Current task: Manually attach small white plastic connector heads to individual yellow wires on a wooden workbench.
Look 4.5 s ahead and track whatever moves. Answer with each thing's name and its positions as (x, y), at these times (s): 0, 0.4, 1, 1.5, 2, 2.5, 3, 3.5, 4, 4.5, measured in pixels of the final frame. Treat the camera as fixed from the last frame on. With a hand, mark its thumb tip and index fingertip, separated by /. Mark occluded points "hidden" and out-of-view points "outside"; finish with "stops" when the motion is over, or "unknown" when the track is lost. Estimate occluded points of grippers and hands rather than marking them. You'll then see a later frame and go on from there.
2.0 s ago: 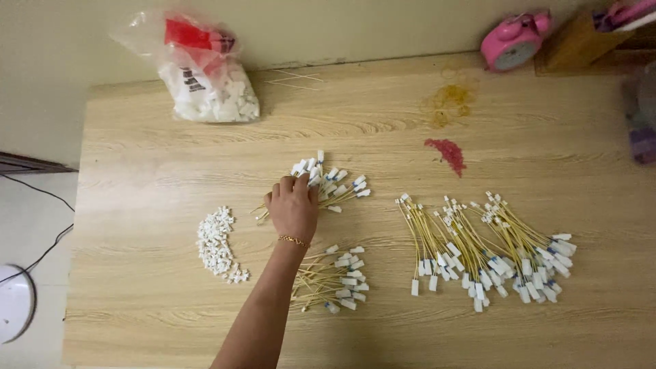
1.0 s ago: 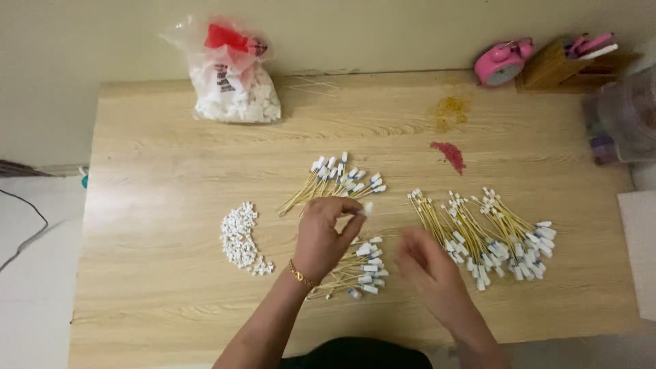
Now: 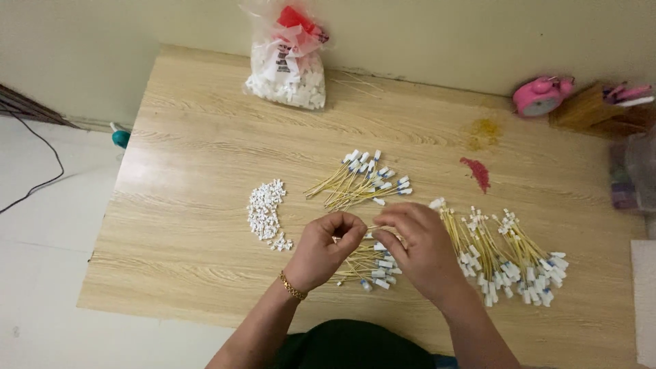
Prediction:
yellow wire with white and blue plug: (395, 223) (373, 227) (374, 236) (381, 245) (379, 244) (379, 249) (371, 250) stops
small white connector head: hidden hidden hidden hidden hidden hidden (328, 226) (356, 242) (363, 247) (364, 248)
left hand: (361, 230)/(361, 231) (358, 230)/(363, 228) (359, 237)/(362, 235) (299, 233)/(297, 227) (297, 235)/(291, 236) (292, 236)/(290, 236) (320, 233)/(322, 226) (352, 244)/(360, 237) (355, 247)/(367, 242) (356, 248)/(364, 241)
right hand: (378, 231)/(385, 218) (372, 231)/(374, 230) (376, 244)/(375, 241) (381, 249)/(381, 247) (380, 249)/(381, 251) (380, 254)/(380, 255) (376, 255)/(374, 256) (378, 252)/(378, 255) (378, 253)/(380, 256) (380, 253)/(383, 258)

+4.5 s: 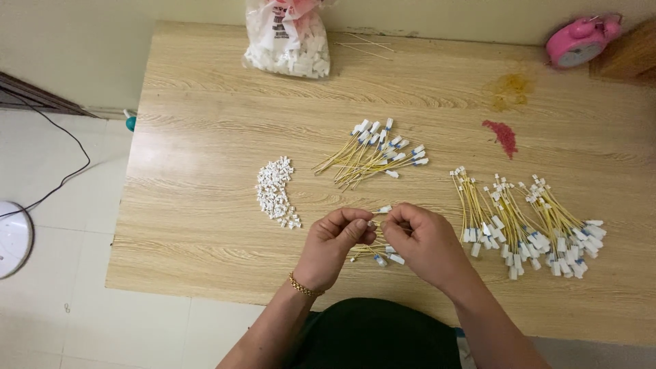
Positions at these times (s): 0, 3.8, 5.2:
yellow wire with white and blue plug: hidden (412, 193) (398, 218)
left hand: (362, 223)/(370, 216) (278, 334)/(275, 330) (358, 227)/(361, 229)
right hand: (386, 228)/(391, 233) (428, 201)/(429, 199) (434, 228)/(441, 220)

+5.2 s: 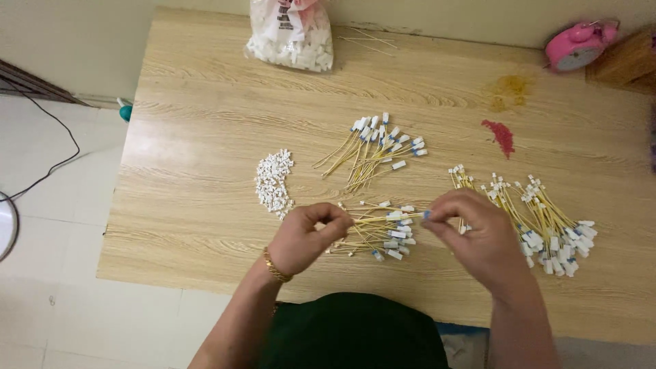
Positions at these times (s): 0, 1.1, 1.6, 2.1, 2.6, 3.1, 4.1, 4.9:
yellow wire with white and blue plug: (390, 217) (373, 217) (373, 223) (386, 234) (383, 235) (379, 224) stops
small white connector head: hidden hidden hidden hidden hidden (347, 209) (368, 221) (371, 222)
left hand: (350, 225)/(353, 227) (357, 223)/(363, 218) (361, 225)/(362, 225) (296, 232)/(293, 225) (298, 222)/(295, 221) (341, 213)/(348, 204) (362, 222)/(371, 218) (364, 220)/(370, 223)
right hand: (424, 229)/(431, 221) (377, 221)/(379, 220) (379, 227)/(378, 228) (390, 239)/(390, 240) (384, 240)/(386, 240) (384, 228)/(383, 233) (386, 223)/(386, 230) (380, 223)/(383, 225)

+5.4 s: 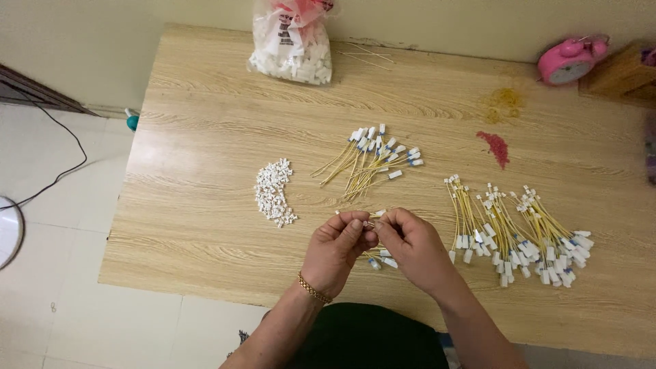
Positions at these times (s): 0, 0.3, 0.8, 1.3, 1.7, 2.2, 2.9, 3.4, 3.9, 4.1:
yellow wire with white and blue plug: (374, 183) (374, 183) (374, 183) (374, 183) (374, 183) (380, 192) (371, 207) (380, 201) (387, 212) (395, 207)
small white connector head: (366, 223) (367, 225) (369, 227) (370, 226) (347, 234) hidden hidden hidden hidden hidden
left hand: (356, 222)/(365, 217) (358, 223)/(366, 218) (362, 227)/(366, 217) (364, 227)/(366, 218) (345, 239)/(343, 235) (354, 221)/(354, 207) (359, 224)/(360, 204) (369, 214)/(367, 192) (378, 217)/(378, 220) (355, 212)/(357, 215)
right hand: (379, 227)/(379, 233) (379, 227)/(381, 234) (382, 230)/(385, 235) (376, 229)/(380, 232) (399, 194)/(399, 190) (395, 194)/(399, 190) (394, 210)/(400, 205) (400, 211)/(401, 202) (414, 219)/(416, 216) (430, 215)/(433, 206)

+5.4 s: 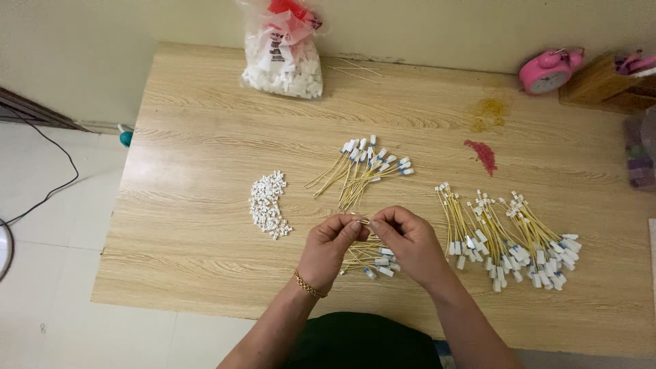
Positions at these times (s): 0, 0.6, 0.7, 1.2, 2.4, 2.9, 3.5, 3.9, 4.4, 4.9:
yellow wire with white and blue plug: (371, 222) (373, 223) (373, 224) (365, 223) (370, 229) (376, 230) (382, 232) (383, 234) (380, 234) (367, 239)
small white connector head: hidden hidden hidden hidden (358, 223) (364, 225) (365, 228) (365, 230) (367, 233) (363, 239)
left hand: (356, 225)/(363, 224) (356, 225)/(363, 222) (356, 225)/(362, 224) (355, 224)/(359, 229) (348, 224)/(351, 219) (356, 229)/(362, 222) (355, 230)/(362, 223) (358, 232)/(364, 226) (360, 234)/(365, 228) (360, 239)/(363, 237)
right hand: (375, 225)/(373, 227) (377, 226)/(376, 228) (378, 225)/(376, 229) (369, 227)/(371, 225) (373, 231)/(373, 237) (377, 233)/(378, 234) (377, 234)/(380, 235) (377, 234)/(385, 231) (375, 235)/(378, 237) (369, 240)/(373, 242)

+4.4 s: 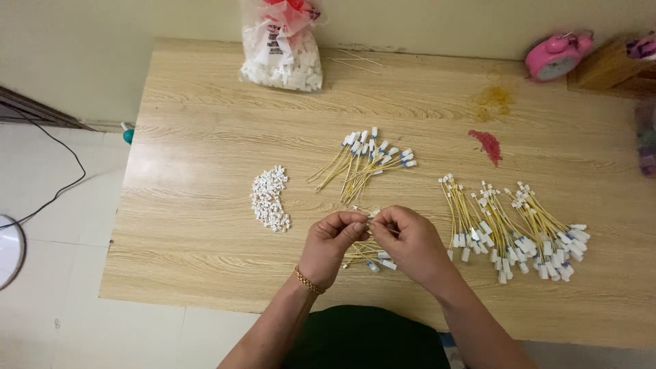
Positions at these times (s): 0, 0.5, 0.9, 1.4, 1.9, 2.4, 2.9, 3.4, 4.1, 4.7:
yellow wire with white and blue plug: (379, 227) (367, 232) (367, 233) hidden hidden hidden hidden hidden hidden hidden
yellow wire with white and blue plug: hidden hidden (383, 171) (383, 183) (399, 191) (370, 198) (373, 201) (373, 208) (379, 213) (376, 206)
left hand: (360, 227)/(365, 220) (361, 232)/(364, 229) (343, 232)/(344, 228) (362, 199)/(359, 185) (380, 196)/(381, 196) (364, 203)/(366, 202) (358, 204)/(368, 198) (347, 203)/(346, 199) (287, 183)/(284, 183) (351, 204)/(352, 198)
right hand: (374, 227)/(378, 230) (370, 233)/(374, 235) (403, 175)/(410, 173) (405, 181)/(412, 177) (426, 195)/(433, 186) (374, 203)/(377, 196) (379, 203)/(378, 207) (378, 210)/(378, 211) (382, 212)/(383, 216) (378, 207)/(380, 214)

